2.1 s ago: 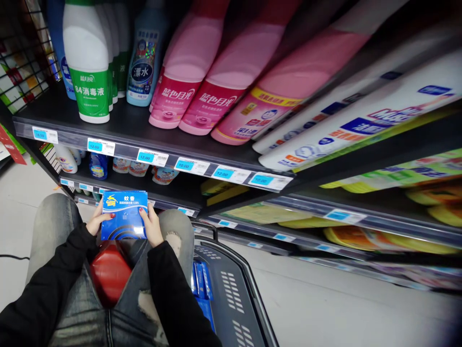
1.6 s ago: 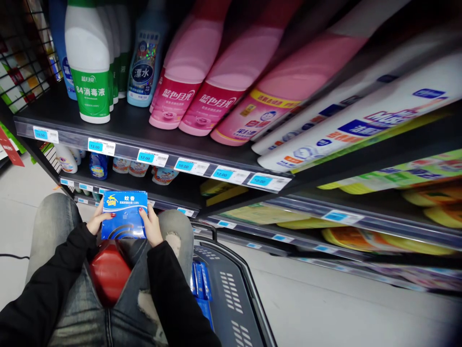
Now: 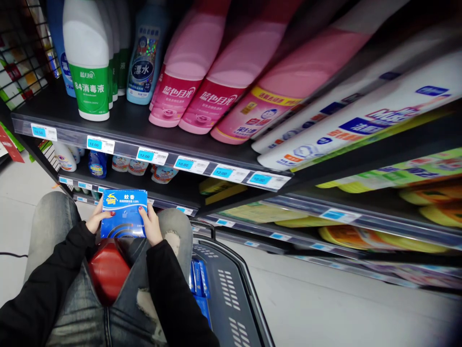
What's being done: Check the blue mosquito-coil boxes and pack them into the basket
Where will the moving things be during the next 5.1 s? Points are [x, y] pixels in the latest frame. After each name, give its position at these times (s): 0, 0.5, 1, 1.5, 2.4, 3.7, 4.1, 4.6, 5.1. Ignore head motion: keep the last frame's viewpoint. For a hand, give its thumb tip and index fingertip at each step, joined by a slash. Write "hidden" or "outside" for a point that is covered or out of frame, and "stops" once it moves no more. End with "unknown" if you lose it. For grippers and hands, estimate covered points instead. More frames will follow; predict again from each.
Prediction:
blue mosquito-coil box: [124, 214] [124, 212] [137, 210] [155, 203] hidden hidden hidden [106, 209] [110, 205]
blue mosquito-coil box: hidden hidden [105, 208] [106, 201] [123, 218] [128, 214] [128, 214] [135, 213] [149, 209]
left hand: [113, 212]/[114, 196] [115, 209]/[111, 192] [109, 199]/[108, 196] [95, 194]/[97, 190] [114, 205]/[111, 200] [120, 214]/[115, 194] [120, 214]/[115, 194] [110, 199]/[108, 197] [99, 194]/[100, 192]
right hand: [140, 207]/[138, 206] [141, 205]/[135, 205] [152, 203]/[146, 203] [170, 203]/[166, 201] [137, 207]/[134, 206] [145, 203]/[138, 203] [145, 203]/[138, 203] [152, 202]/[146, 200] [161, 202]/[156, 199]

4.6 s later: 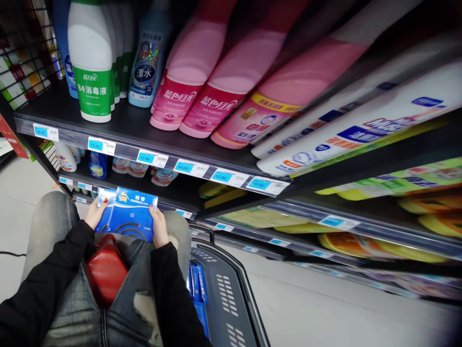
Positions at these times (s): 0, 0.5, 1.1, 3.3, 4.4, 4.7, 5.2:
blue mosquito-coil box: [105, 209] [109, 206] [124, 219] hidden hidden hidden hidden
blue mosquito-coil box: [134, 214] [148, 211] hidden [125, 210] [124, 215] stops
left hand: [110, 199]/[108, 197] [99, 194]/[100, 192] [115, 205]/[113, 202] [114, 209]/[113, 202] [109, 206]/[112, 199] [114, 212]/[113, 200] [114, 210]/[114, 200]
right hand: [151, 204]/[146, 202] [160, 204]/[156, 201] unknown

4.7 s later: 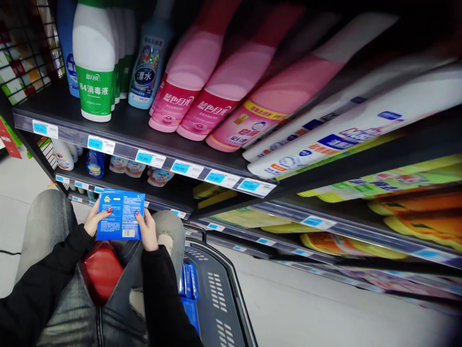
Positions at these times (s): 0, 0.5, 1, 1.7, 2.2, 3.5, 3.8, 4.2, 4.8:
blue mosquito-coil box: hidden hidden hidden hidden hidden [114, 208] [121, 219] [124, 220] [126, 217]
blue mosquito-coil box: [121, 215] [121, 216] [122, 216] [123, 215] [123, 215] [144, 212] hidden hidden hidden
left hand: [112, 210]/[111, 199] [112, 208]/[112, 199] [113, 207]/[113, 200] [114, 208]/[113, 200] [114, 207]/[113, 200] [100, 193]/[104, 196] [111, 201]/[108, 201] [112, 207]/[113, 198] [117, 217]/[115, 195]
right hand: [137, 211]/[135, 210] [137, 213]/[135, 211] [138, 212]/[136, 211] [138, 212]/[136, 212] [138, 212]/[136, 213] [148, 209]/[143, 209] [138, 213]/[136, 210] [140, 212]/[137, 208] [144, 210]/[139, 210]

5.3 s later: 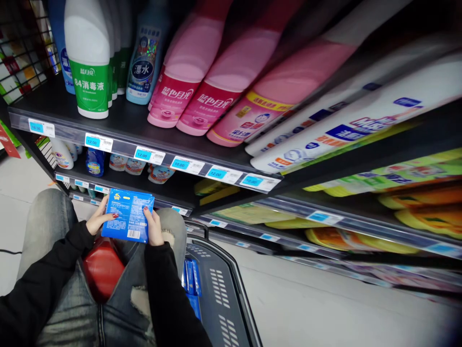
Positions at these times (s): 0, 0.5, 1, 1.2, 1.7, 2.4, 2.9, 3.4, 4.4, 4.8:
blue mosquito-coil box: [126, 215] [127, 215] [128, 215] [128, 215] [128, 215] [150, 208] hidden hidden [134, 223] hidden
blue mosquito-coil box: hidden hidden hidden hidden hidden [101, 197] [125, 219] [125, 217] [133, 212] [125, 213]
left hand: [117, 214]/[115, 193] [118, 214]/[117, 194] [119, 214]/[117, 195] [119, 214]/[118, 196] [118, 211]/[114, 197] [90, 186]/[92, 188] [114, 203]/[112, 202] [116, 209]/[119, 211] [117, 228]/[115, 207] [117, 210]/[114, 200]

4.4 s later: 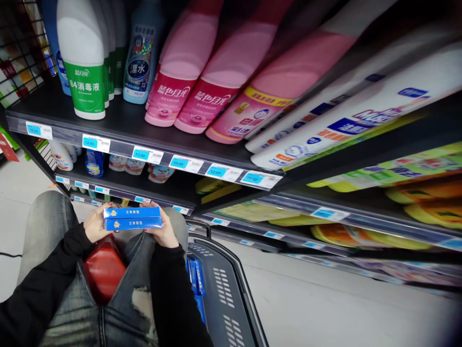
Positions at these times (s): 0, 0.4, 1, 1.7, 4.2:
blue mosquito-coil box: [134, 224] hidden hidden [108, 202] [113, 218]
blue mosquito-coil box: [132, 213] [125, 214] [129, 211] [147, 207] [135, 210]
left hand: [117, 229]/[114, 208] [116, 211]/[113, 201] [115, 217]/[114, 200] [96, 199]/[99, 192] [99, 200]/[118, 202]
right hand: [142, 230]/[147, 202] [140, 214]/[140, 198] [146, 206]/[144, 201] [157, 206]/[159, 200] [118, 223]/[144, 199]

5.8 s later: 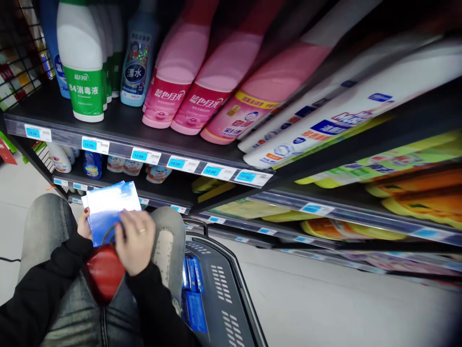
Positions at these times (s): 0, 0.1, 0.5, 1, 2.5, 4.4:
blue mosquito-coil box: hidden hidden [103, 210] [104, 218] [173, 259] [162, 263]
blue mosquito-coil box: [113, 212] [116, 215] [137, 222] [148, 215] [181, 261] [170, 262]
left hand: [91, 206]/[106, 205] [92, 207]/[105, 204] [101, 203]/[109, 204] [95, 200]/[101, 200] [103, 217]/[96, 210] [98, 232]/[95, 221]
right hand: [114, 225]/[118, 210] [125, 219]/[130, 206] [150, 222]/[148, 215] [158, 215]/[160, 216] [168, 265]/[173, 258] [188, 269]/[193, 270]

